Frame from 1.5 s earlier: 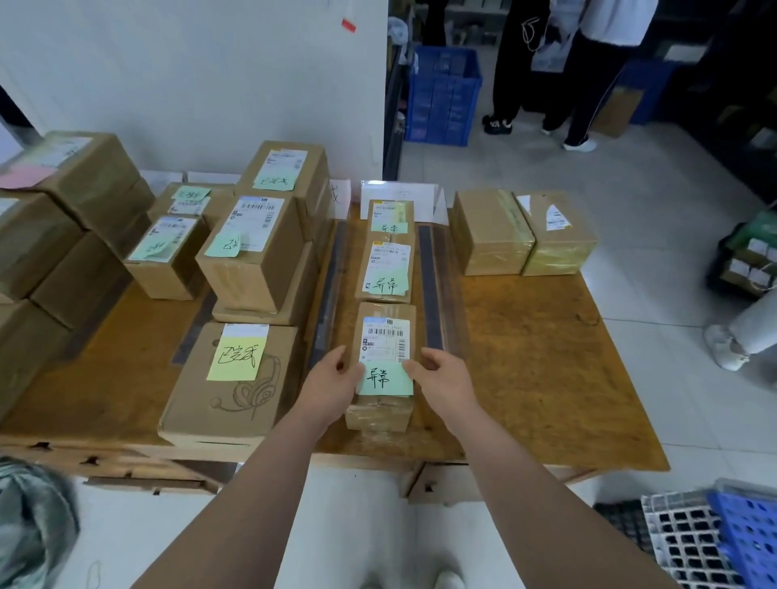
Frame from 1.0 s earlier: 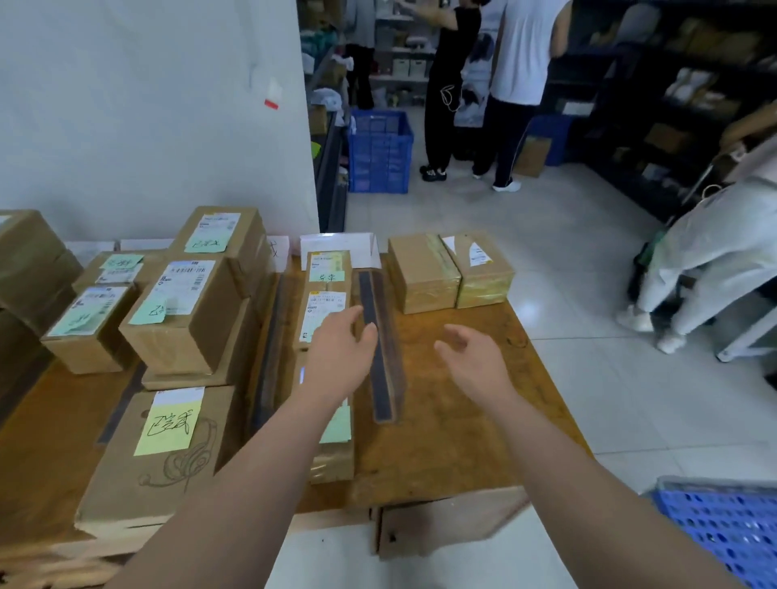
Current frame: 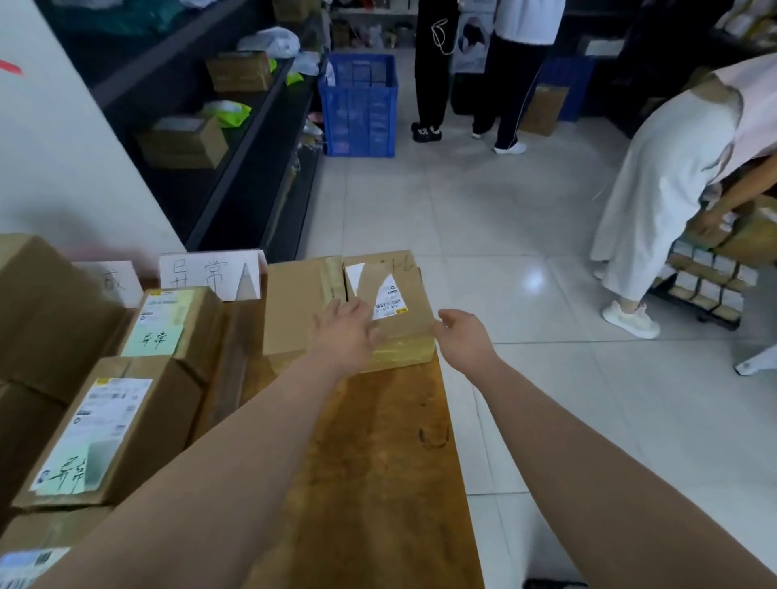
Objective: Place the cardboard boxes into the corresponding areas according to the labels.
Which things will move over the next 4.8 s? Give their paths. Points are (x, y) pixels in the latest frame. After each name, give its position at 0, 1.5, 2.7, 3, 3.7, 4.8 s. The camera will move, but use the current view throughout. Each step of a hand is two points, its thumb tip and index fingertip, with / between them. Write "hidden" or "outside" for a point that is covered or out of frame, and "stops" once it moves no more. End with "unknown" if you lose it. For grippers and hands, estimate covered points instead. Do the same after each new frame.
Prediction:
cardboard box with yellowish tape and green 异常 note: (392, 308) (409, 395) (383, 488) (370, 531) (286, 560) (94, 300)
left hand: (376, 327)/(370, 311) (338, 376)/(375, 392) (318, 516)/(268, 465) (322, 581)/(303, 554) outside outside/(28, 303)
right hand: (435, 319)/(440, 311) (466, 406)/(449, 385) (422, 516)/(465, 501) outside/(466, 530) outside/(371, 580) (71, 321)/(121, 303)

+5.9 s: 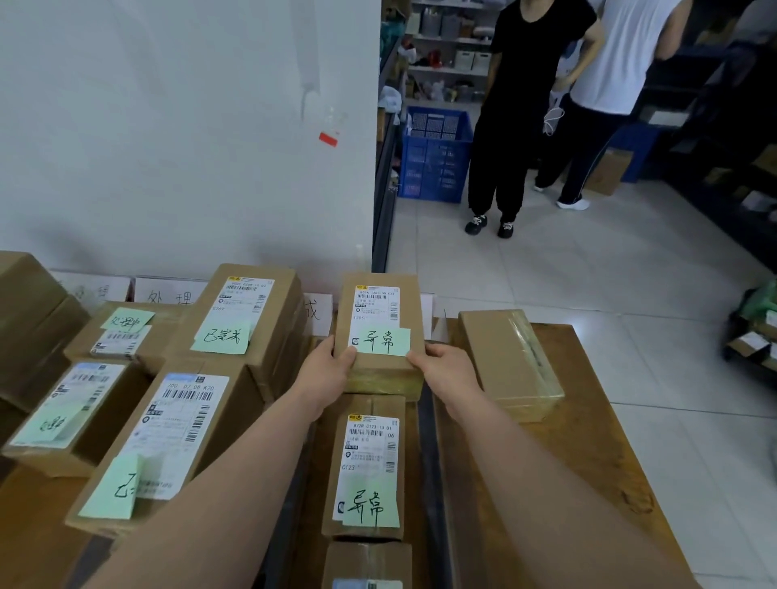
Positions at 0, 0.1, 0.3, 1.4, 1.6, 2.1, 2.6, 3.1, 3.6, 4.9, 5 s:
cardboard box with green 处理中 note: (510, 361) (510, 361) (510, 361) (506, 366) (500, 363) (515, 378) (548, 413) (531, 420) (547, 360) outside outside
left hand: (352, 345)/(350, 335) (352, 345)/(348, 335) (352, 346)/(347, 338) (511, 364)/(503, 347) (521, 378)/(504, 361) (557, 387)/(504, 376) (559, 431)/(537, 430) (585, 437)/(528, 425) (600, 414)/(540, 385) outside outside
right hand: (409, 352)/(410, 345) (409, 351)/(408, 347) (407, 355)/(408, 353) (562, 378)/(560, 368) (570, 384)/(566, 377) (586, 391)/(575, 384) (638, 433)/(619, 418) (613, 462)/(608, 456) (651, 407)/(654, 406) outside outside

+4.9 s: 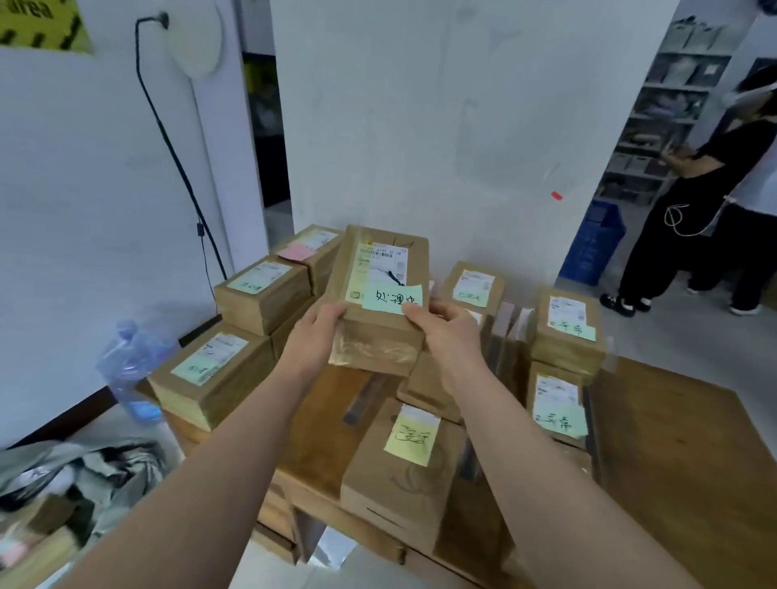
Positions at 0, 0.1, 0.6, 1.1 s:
cardboard box with green 处理中 note: (379, 298) (345, 303) (302, 355) (308, 375)
left hand: (346, 298)/(354, 305) (313, 299)/(327, 311) (271, 347)/(282, 346) (280, 374)/(289, 372)
right hand: (403, 302)/(415, 302) (369, 306)/(382, 309) (319, 359)/(332, 363) (317, 395)/(325, 394)

